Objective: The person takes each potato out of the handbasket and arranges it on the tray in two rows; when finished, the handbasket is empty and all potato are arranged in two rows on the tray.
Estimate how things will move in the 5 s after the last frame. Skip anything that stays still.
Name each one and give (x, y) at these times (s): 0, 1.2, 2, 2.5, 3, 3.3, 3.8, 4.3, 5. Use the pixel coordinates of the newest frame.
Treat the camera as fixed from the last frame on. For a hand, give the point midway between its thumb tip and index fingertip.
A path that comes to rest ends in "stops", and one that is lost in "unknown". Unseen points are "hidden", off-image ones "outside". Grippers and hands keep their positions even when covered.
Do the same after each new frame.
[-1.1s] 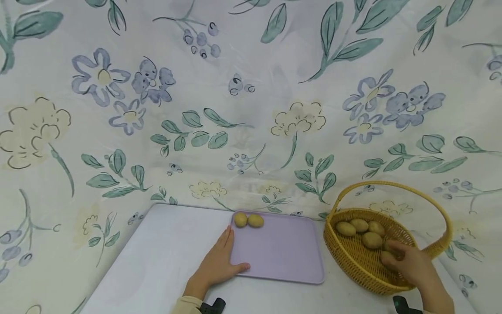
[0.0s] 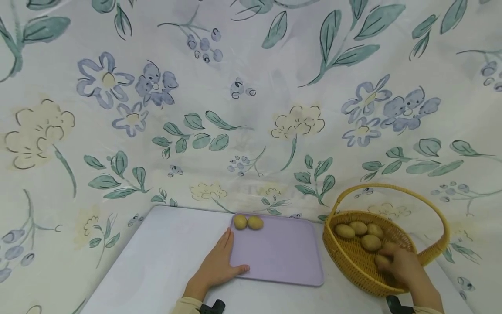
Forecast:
small yellow potato: (383, 263) (372, 243) (349, 234) (331, 230) (316, 228) (308, 226) (295, 224) (287, 222) (281, 221)
right hand: (372, 260) (369, 244) (342, 236) (323, 230) (308, 227) (300, 225) (287, 224) (280, 222) (273, 222)

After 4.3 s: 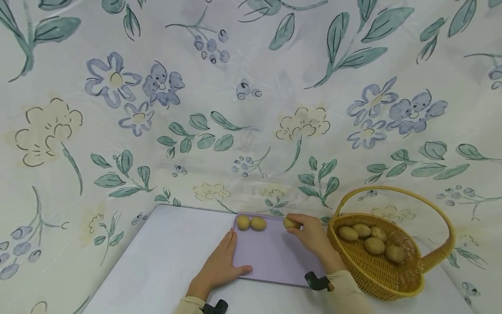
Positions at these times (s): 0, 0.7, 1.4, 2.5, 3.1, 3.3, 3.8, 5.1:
small yellow potato: (291, 223) (285, 222) (280, 223) (275, 223) stops
right hand: (283, 223) (276, 223) (271, 224) (266, 222) stops

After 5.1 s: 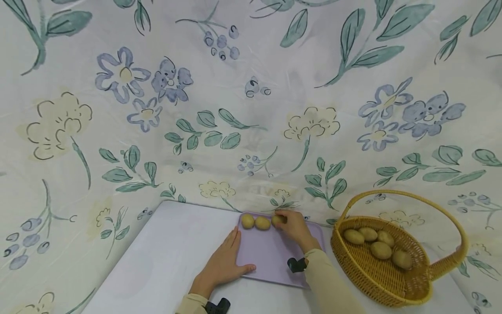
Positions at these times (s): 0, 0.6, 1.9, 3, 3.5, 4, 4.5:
right hand: (270, 219) (269, 220) (275, 213) (310, 214) (334, 222) (361, 230) (368, 236)

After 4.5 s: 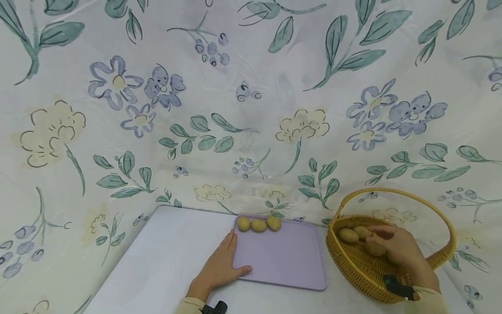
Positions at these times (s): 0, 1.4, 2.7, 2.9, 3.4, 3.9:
small yellow potato: (376, 248) (372, 249) (368, 247) (368, 247) (366, 242) (362, 230)
right hand: (362, 234) (363, 245) (359, 245) (359, 244) (359, 240) (354, 229)

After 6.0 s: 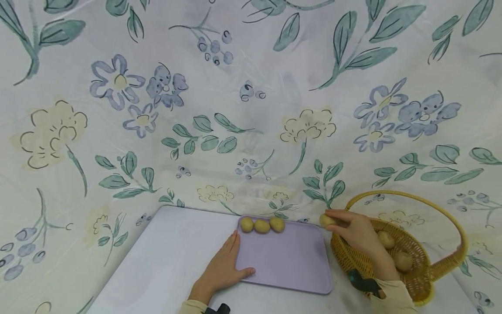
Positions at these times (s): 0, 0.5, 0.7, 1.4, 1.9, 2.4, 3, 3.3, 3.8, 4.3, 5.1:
small yellow potato: (327, 221) (320, 218) (315, 218) (308, 218) (305, 220) (299, 224) (297, 227) (296, 227) stops
right hand: (321, 220) (313, 219) (309, 219) (301, 219) (297, 220) (291, 223) (288, 225) (287, 226) stops

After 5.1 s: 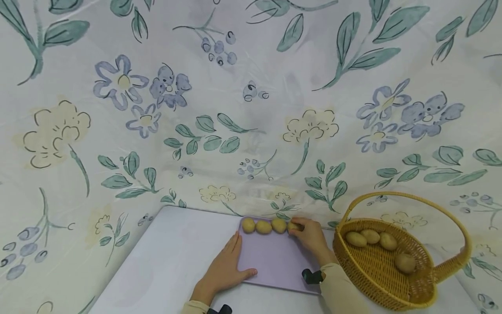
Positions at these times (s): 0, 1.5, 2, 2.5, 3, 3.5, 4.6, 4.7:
right hand: (286, 226) (283, 227) (284, 225) (286, 220) (298, 218) (317, 221) (370, 235) (372, 235)

